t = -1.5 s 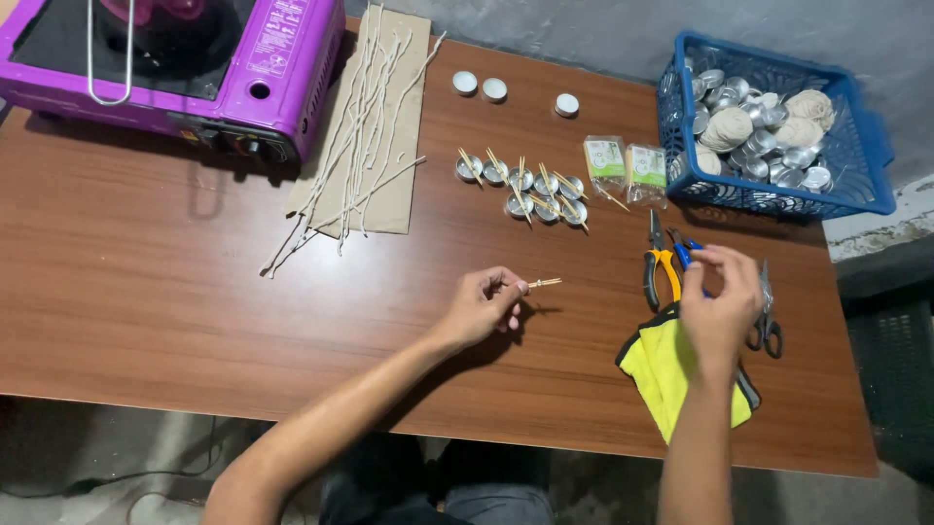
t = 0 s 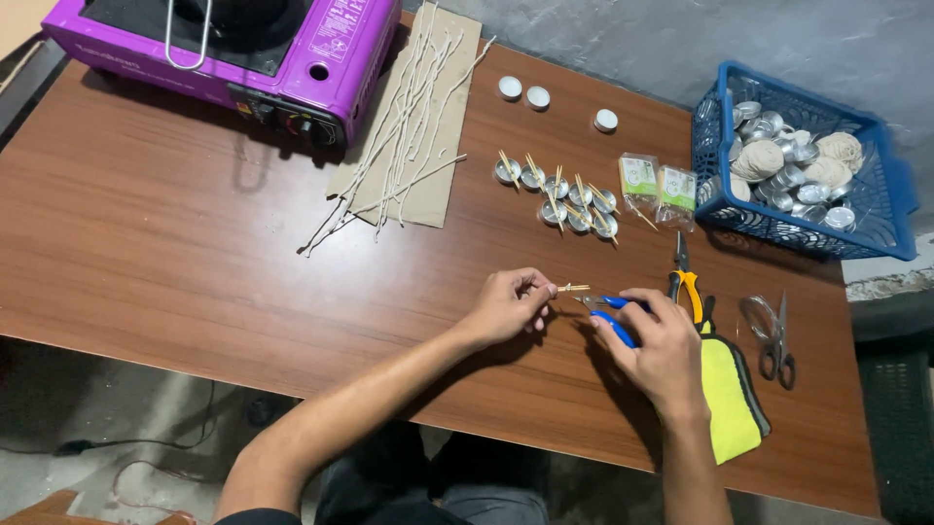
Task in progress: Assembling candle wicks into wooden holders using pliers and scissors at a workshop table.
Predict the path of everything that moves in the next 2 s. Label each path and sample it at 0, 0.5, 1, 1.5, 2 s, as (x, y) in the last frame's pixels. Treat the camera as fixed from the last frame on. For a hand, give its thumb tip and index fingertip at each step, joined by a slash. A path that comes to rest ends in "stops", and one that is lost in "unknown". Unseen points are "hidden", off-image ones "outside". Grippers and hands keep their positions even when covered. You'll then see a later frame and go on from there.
blue-handled cutters: (611, 311) (607, 313) (605, 315) (637, 313) (780, 282)
right hand: (598, 319)/(622, 326) (596, 319)/(621, 331) (593, 318)/(623, 337) (626, 314)/(652, 335) (770, 275)/(777, 298)

